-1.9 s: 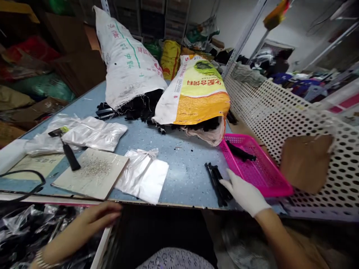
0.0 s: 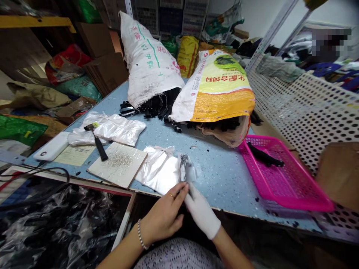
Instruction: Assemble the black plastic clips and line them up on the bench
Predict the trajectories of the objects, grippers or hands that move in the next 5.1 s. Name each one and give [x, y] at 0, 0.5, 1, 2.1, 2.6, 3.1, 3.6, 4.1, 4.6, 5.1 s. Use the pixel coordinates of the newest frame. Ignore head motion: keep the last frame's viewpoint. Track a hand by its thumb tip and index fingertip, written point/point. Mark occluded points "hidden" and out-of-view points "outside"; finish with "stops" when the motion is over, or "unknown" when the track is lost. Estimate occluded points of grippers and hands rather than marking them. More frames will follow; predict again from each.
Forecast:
black plastic clip: [185, 176] [170, 183] [183, 172] hidden hidden hidden hidden hidden hidden hidden
black plastic clip: hidden hidden hidden hidden hidden hidden hidden [212, 146] [196, 171] [195, 167]
clear plastic bag: [186, 170] [164, 180] [182, 169] hidden hidden hidden hidden hidden hidden hidden
left hand: [179, 212]/[189, 187] [169, 197]/[163, 182] [181, 203]/[186, 191] unknown
right hand: [183, 191]/[180, 186] [175, 193]/[176, 188] [185, 188]/[186, 185] [209, 185]/[204, 185] unknown

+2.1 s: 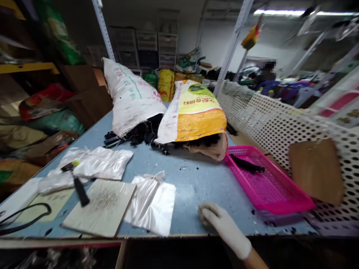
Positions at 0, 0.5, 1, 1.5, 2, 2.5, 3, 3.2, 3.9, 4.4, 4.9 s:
black plastic clip: hidden hidden hidden hidden [193, 170] [181, 203] [181, 198] [185, 196] [202, 197] [203, 214] [203, 214]
black plastic clip: hidden hidden hidden hidden hidden hidden hidden hidden [207, 161] [194, 193] [195, 197]

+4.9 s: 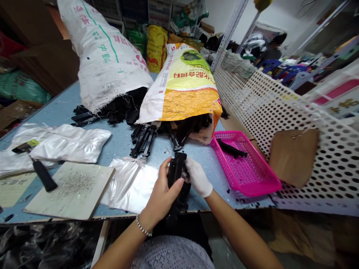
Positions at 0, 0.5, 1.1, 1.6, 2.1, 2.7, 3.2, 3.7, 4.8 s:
black plastic clip: [175, 183] [171, 185] [166, 191] [167, 191] [161, 202] [154, 187] [179, 186] [187, 183] [187, 183]
black plastic clip: hidden hidden hidden hidden hidden [171, 140] [173, 139] [166, 172] [165, 192]
left hand: [181, 177]/[172, 160] [176, 192]/[173, 168] [174, 192]/[166, 168] [174, 197]/[173, 175] [171, 186]/[169, 171] [163, 169]/[161, 162] [176, 176]/[173, 165] [171, 166]/[168, 150] [170, 195]/[164, 164]
right hand: [186, 159]/[181, 169] [183, 176]/[191, 186] [179, 180]/[183, 176] [182, 180]/[185, 196] [178, 184]/[184, 184] [164, 205]/[169, 203] [172, 144]/[178, 142] [181, 167]/[178, 166] [180, 166]/[184, 183]

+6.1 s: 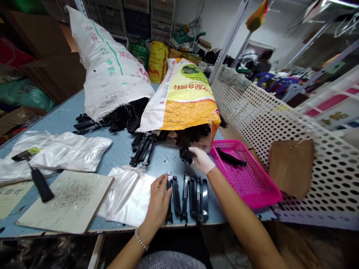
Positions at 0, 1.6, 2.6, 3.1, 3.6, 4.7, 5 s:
black plastic clip: [173, 198] [186, 204] stops
black plastic clip: [185, 148] [158, 194] [162, 218] [158, 194] [154, 188] [157, 189] [169, 195]
left hand: [171, 186]/[168, 174] [163, 184]/[167, 183] unknown
right hand: [184, 148]/[182, 152] [165, 222]/[170, 232] [169, 229]/[177, 223] [162, 214]/[176, 239] [164, 209]/[170, 229] [188, 161]/[193, 161] [195, 156]/[199, 148]

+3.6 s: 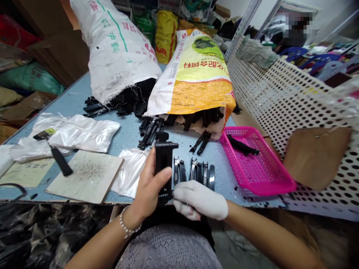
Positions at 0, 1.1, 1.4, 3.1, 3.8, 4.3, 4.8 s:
black plastic clip: [164, 169] [166, 172] [177, 179] [184, 184] stops
black plastic clip: [201, 142] [203, 142] [202, 142] [255, 160] [253, 167] stops
black plastic clip: hidden hidden [148, 134] [147, 126] [171, 178] [170, 177] [165, 187]
left hand: [168, 167]/[165, 156] [168, 164]/[167, 157] [172, 168]/[169, 161] [161, 136]/[151, 128] [181, 171]/[181, 171] [177, 164]/[178, 171] [171, 178]/[172, 176]
right hand: [173, 190]/[178, 208] [198, 147]/[202, 147] [204, 142]/[209, 135] [258, 166]/[266, 161] [185, 160]/[181, 156] [184, 169]/[183, 181] [174, 200]/[179, 222]

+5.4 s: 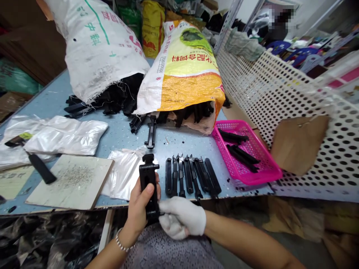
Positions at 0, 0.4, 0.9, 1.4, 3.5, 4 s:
black plastic clip: [149, 188] [158, 197] [138, 240] [178, 194] hidden hidden
black plastic clip: hidden hidden hidden hidden [168, 147] [170, 166]
clear plastic bag: [125, 173] [125, 173] [125, 173] [131, 178] hidden hidden
left hand: [152, 183]/[156, 177] [163, 181]/[168, 187] [153, 208]/[155, 259] [143, 178]/[143, 182] [53, 237]/[63, 231] [142, 177]/[144, 180]
right hand: [158, 205]/[167, 227] [158, 228]/[169, 220] [165, 229]/[154, 214] [186, 204]/[181, 202] [179, 148]/[174, 138] [178, 172]/[176, 177]

